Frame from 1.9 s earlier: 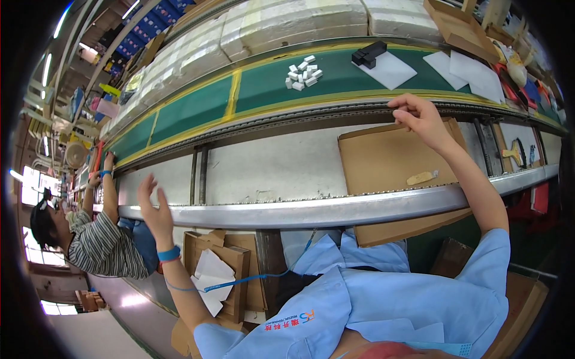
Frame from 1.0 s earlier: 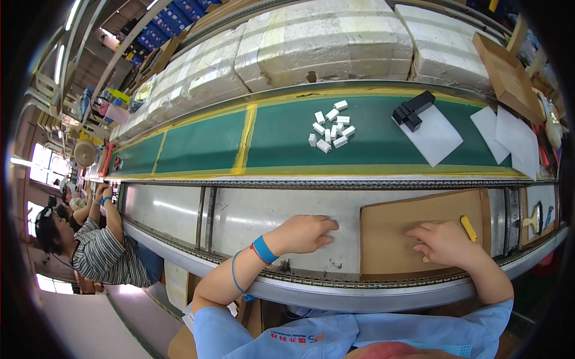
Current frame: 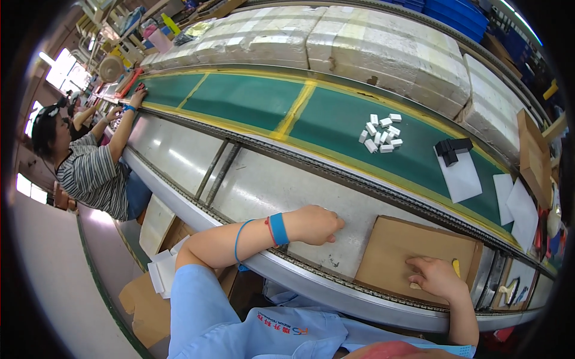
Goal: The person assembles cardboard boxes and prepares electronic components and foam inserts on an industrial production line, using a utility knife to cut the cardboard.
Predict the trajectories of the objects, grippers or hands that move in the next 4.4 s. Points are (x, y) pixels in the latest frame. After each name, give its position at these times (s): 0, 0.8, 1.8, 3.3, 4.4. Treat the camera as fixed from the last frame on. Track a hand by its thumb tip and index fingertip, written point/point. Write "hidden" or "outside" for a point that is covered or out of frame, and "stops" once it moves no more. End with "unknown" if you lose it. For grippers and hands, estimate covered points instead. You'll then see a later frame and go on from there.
left hand: (331, 241)/(335, 228) (337, 238)/(342, 226) (327, 239)/(341, 226) (329, 241)/(340, 227) (344, 232)/(352, 231)
right hand: (412, 280)/(412, 265) (418, 279)/(418, 261) (419, 280)/(418, 262) (418, 281)/(417, 263) (410, 278)/(416, 279)

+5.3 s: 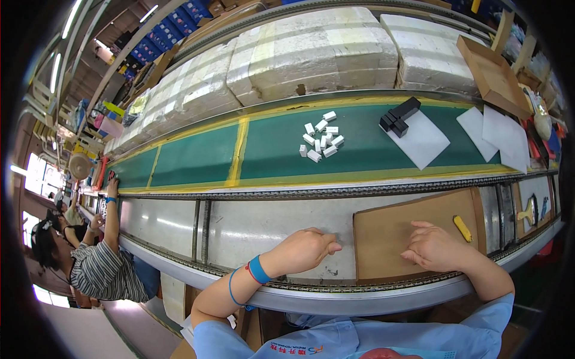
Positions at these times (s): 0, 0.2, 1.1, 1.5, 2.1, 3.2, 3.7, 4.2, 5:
left hand: (338, 249)/(330, 249) (334, 245)/(332, 241) (337, 252)/(339, 247) (334, 252)/(337, 246) (317, 257)/(321, 245) (315, 260)/(319, 246) (319, 258)/(321, 246) stops
right hand: (404, 259)/(416, 258) (405, 263)/(405, 262) (418, 222)/(428, 173) (426, 209)/(441, 163) (414, 219)/(423, 175) (473, 150)/(477, 138) (491, 133)/(512, 121) (510, 133)/(517, 136) (509, 139)/(513, 136)

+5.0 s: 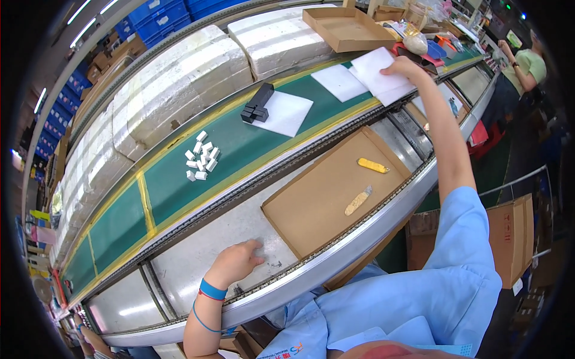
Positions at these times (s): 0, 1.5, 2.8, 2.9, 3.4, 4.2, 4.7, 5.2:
white foam sheets: (379, 74) (331, 176) outside outside stops
orange-handled pliers: hidden (368, 79) (369, 64) (369, 63) (384, 60) outside hidden hidden
left hand: (261, 260)/(258, 249) (256, 256)/(252, 244) outside outside (147, 317)/(126, 319) (222, 226)/(218, 209) (228, 231)/(225, 213) (235, 216)/(230, 201)
right hand: (383, 71)/(388, 67) (356, 179)/(332, 152) (362, 67)/(362, 56) (371, 63)/(370, 54) (391, 65)/(390, 63) outside (105, 141)/(74, 154) (437, 85)/(434, 84)

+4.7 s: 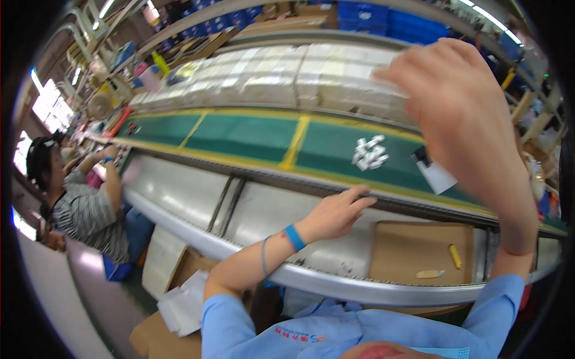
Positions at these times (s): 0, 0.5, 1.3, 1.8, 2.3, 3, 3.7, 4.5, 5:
left hand: (361, 214)/(374, 202) (378, 210)/(388, 198) (362, 208)/(374, 204) (378, 239)/(382, 234) (373, 239)/(374, 237) (372, 240)/(372, 238) stops
right hand: (426, 98)/(403, 74) (532, 238)/(531, 235) (384, 268)/(382, 265) (422, 252)/(421, 244) (421, 261)/(416, 252) (430, 259)/(424, 247) stops

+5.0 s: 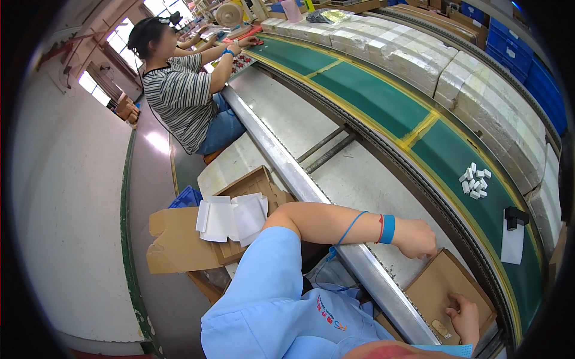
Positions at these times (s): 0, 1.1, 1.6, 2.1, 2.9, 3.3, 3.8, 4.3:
left hand: (420, 257)/(424, 256) (420, 256)/(425, 253) (419, 256)/(424, 253) (418, 256)/(424, 252) (416, 256)/(423, 253) (416, 256)/(421, 252) (409, 255)/(417, 248) (405, 256)/(411, 246)

